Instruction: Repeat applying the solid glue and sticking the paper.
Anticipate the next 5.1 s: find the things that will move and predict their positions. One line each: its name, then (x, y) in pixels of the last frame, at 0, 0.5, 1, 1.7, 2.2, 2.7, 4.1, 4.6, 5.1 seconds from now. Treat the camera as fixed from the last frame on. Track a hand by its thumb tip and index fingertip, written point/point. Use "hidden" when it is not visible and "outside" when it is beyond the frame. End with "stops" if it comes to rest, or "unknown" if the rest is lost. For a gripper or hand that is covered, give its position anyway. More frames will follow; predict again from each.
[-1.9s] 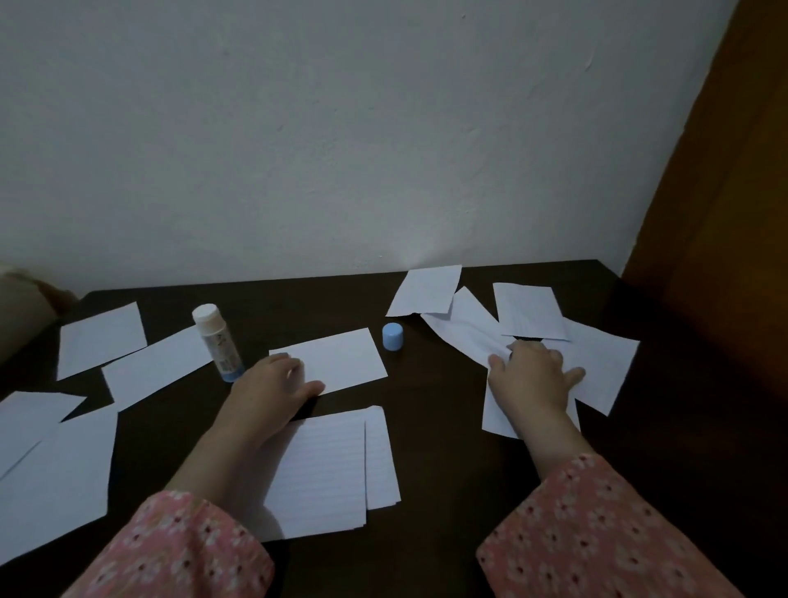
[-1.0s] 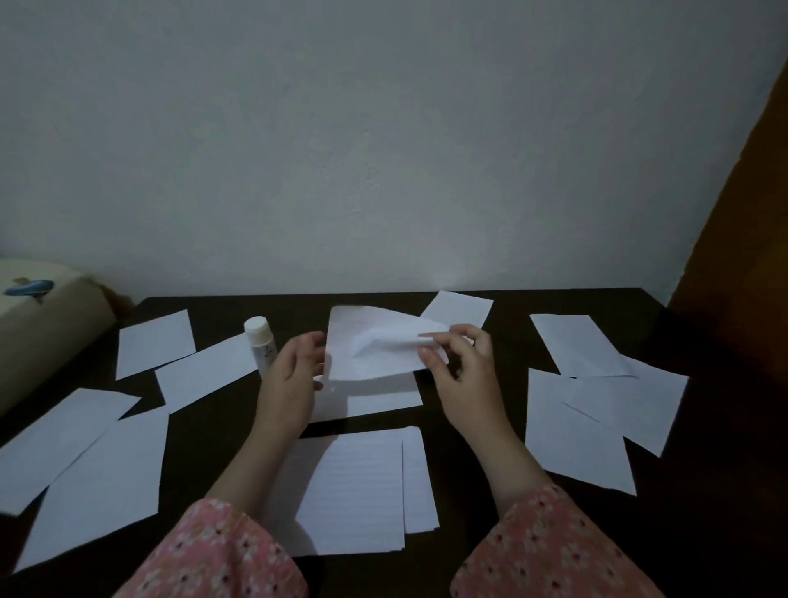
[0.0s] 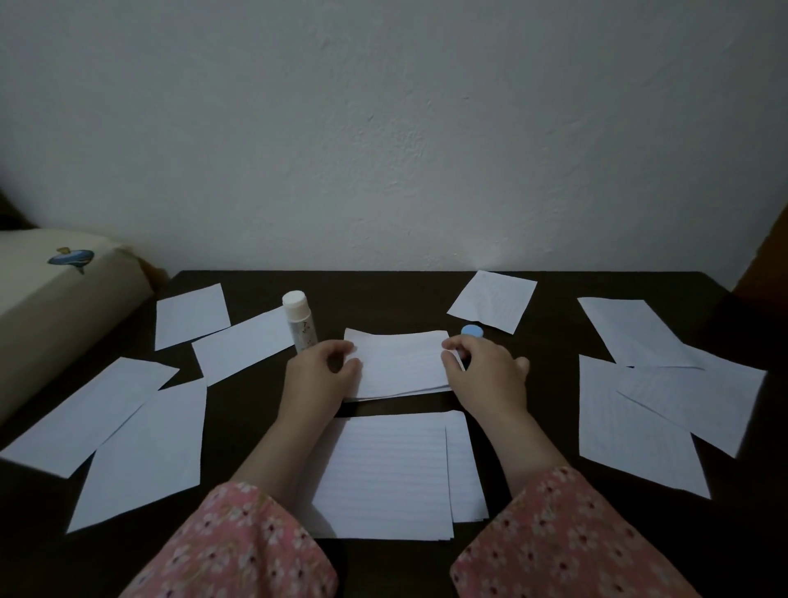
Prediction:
white lined paper piece: (398, 364) (399, 364) (398, 362) (397, 364) (399, 365) (403, 365) (371, 431) (369, 444) (369, 444)
left hand: (355, 356)/(350, 340) (358, 360)/(353, 343) (398, 360)/(399, 332) (395, 360)/(362, 331) (392, 375)/(386, 345) (389, 352)/(377, 326) (360, 414)/(336, 378) (192, 417)/(170, 394) (199, 422)/(177, 401)
right hand: (450, 345)/(448, 336) (446, 355)/(448, 346) (404, 363)/(398, 335) (408, 363)/(429, 327) (409, 374)/(411, 342) (404, 390)/(426, 341) (399, 421)/(392, 383) (307, 346)/(326, 304) (297, 347)/(320, 314)

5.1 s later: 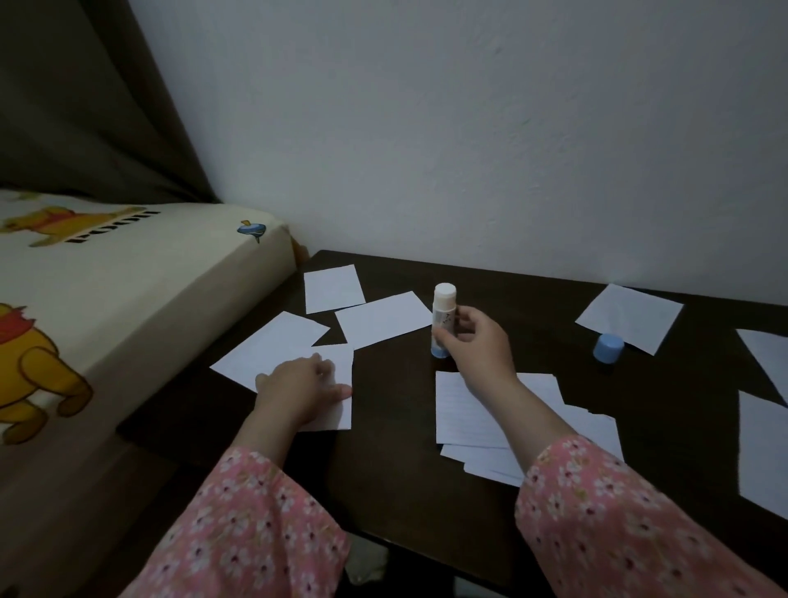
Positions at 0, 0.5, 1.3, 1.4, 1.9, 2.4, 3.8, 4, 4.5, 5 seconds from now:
white and blue glue stick: (443, 321) (496, 349) (578, 345) (576, 347) (581, 344) (468, 329) (475, 331) (486, 326) (500, 331) (545, 346)
white paper piece: (315, 390) (354, 367) (467, 350) (471, 351) (494, 352) (497, 352) (525, 351) stops
left hand: (347, 379)/(328, 358) (376, 336)/(356, 331) (483, 348)/(480, 353) (484, 351)/(484, 351) (531, 347)/(526, 327) (482, 341)/(461, 344) (485, 341)/(467, 321) (495, 332)/(481, 315) (523, 332)/(508, 318) (558, 357)/(558, 332)
right hand: (437, 329)/(456, 304) (490, 349)/(505, 335) (573, 342)/(583, 336) (570, 343)/(577, 338) (573, 341)/(581, 333) (523, 366)/(515, 339) (561, 373)/(551, 356) (554, 379)/(552, 380) (554, 380)/(548, 348) (555, 383)/(549, 350)

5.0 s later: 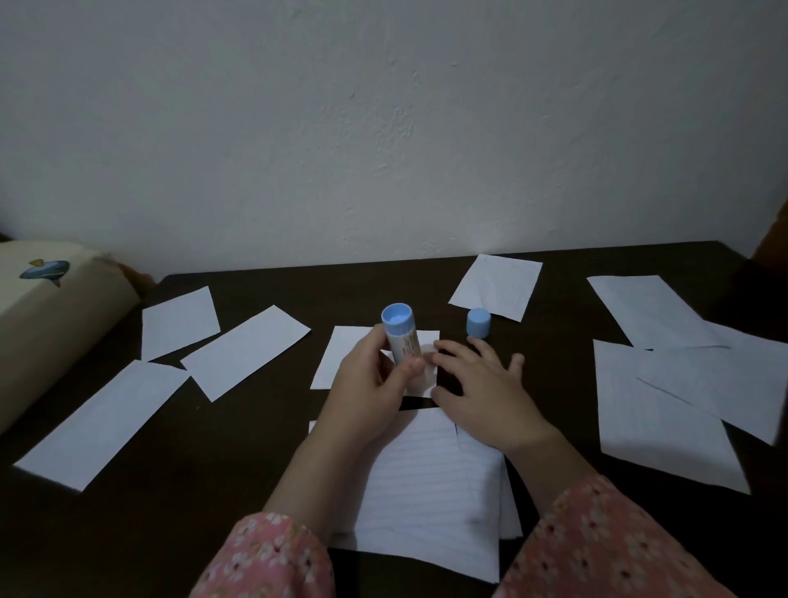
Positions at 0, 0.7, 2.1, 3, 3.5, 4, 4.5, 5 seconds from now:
white and blue glue stick: (405, 345) (409, 347) (283, 333) (403, 308) (417, 306) (373, 302) (331, 301) (277, 296)
left hand: (420, 354)/(415, 327) (422, 355)/(416, 329) (291, 323)/(275, 313) (415, 317)/(396, 280) (422, 317)/(410, 276) (379, 313)/(359, 272) (341, 310)/(317, 276) (283, 289)/(248, 283)
right hand: (430, 378)/(422, 342) (429, 378)/(424, 348) (430, 377)/(424, 348) (419, 385)/(418, 346) (419, 385)/(418, 352) (421, 384)/(419, 347) (421, 384)/(419, 347) (411, 377)/(431, 331)

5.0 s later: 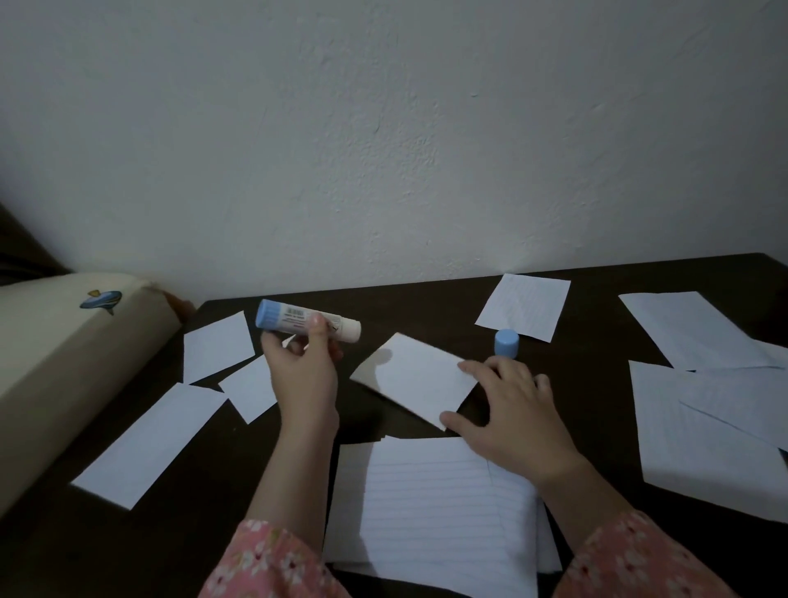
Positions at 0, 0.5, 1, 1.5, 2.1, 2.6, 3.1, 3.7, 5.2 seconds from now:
white and blue glue stick: (309, 322) (370, 343) (383, 346) (423, 360) (434, 370) (410, 371) (342, 356) (407, 301) (399, 308)
white paper piece: (416, 379) (426, 364) (409, 371) (410, 383) (415, 375) stops
left hand: (315, 315)/(282, 309) (382, 340)/(358, 327) (397, 343)/(369, 323) (435, 369)/(417, 330) (443, 379)/(431, 341) (418, 383)/(408, 333) (350, 358)/(331, 329) (416, 303)/(397, 276) (405, 311)/(389, 278)
right hand: (440, 400)/(458, 353) (462, 387)/(469, 355) (454, 389)/(451, 382) (452, 399)/(439, 381) (458, 396)/(449, 385) (458, 396)/(447, 384) (455, 397)/(449, 388) (441, 395)/(446, 354) (441, 397)/(447, 355)

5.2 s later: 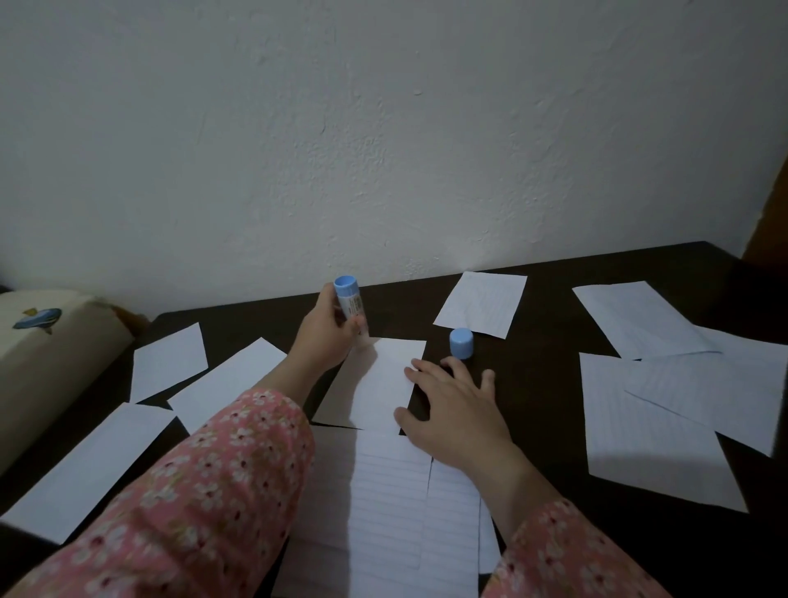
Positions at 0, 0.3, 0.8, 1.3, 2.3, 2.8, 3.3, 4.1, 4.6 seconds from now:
white and blue glue stick: (352, 312) (307, 318) (288, 348) (283, 359) stops
white paper piece: (372, 383) (372, 383) (372, 383) (376, 382) (384, 414) stops
white lined paper piece: (654, 430) (654, 430) (654, 430) (654, 430) (654, 430) (630, 427) (574, 424) (521, 405) (481, 393)
white lined paper piece: (715, 386) (715, 386) (715, 386) (715, 386) (715, 386) (715, 386) (686, 389) (651, 392) (677, 411)
left hand: (360, 315)/(343, 281) (307, 305)/(296, 283) (302, 348)/(281, 342) (300, 365)/(279, 358) (363, 404)/(346, 387) (386, 405)/(357, 389) (379, 414)/(354, 386) (371, 422)/(354, 386) (380, 405)/(367, 370)
right hand: (395, 401)/(402, 357) (395, 400)/(402, 356) (394, 399)/(403, 357) (394, 397)/(410, 357) (466, 358)/(470, 335) (573, 400)/(586, 366) (534, 371)/(550, 360) (486, 348)/(497, 349) (474, 334)/(484, 341)

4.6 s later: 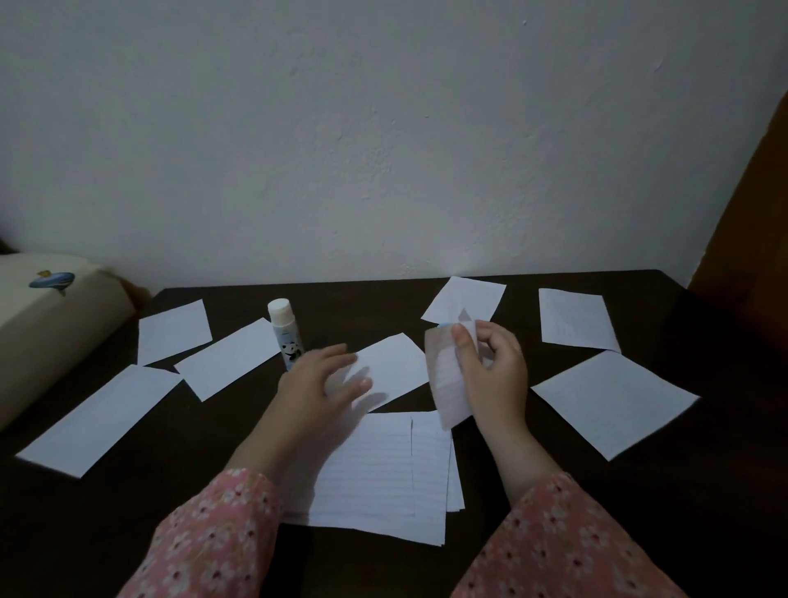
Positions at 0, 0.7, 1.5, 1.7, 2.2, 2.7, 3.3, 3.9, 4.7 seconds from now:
white lined paper piece: (458, 370) (379, 344) (375, 371) (375, 373) (377, 365) (376, 375) stops
left hand: (373, 377)/(363, 349) (336, 357)/(337, 348) (338, 382)/(339, 376) (338, 386)/(340, 378) (357, 368)/(359, 357) (366, 369)/(374, 337) (373, 365)/(367, 341) (374, 366)/(350, 343) (340, 381)/(341, 363)
right hand: (456, 325)/(464, 332) (434, 341)/(437, 325) (426, 349)/(433, 341) (425, 355)/(432, 346) (419, 361)/(426, 366) (378, 378)/(372, 347) (381, 380)/(378, 344) (384, 380)/(402, 343) (395, 382)/(412, 348)

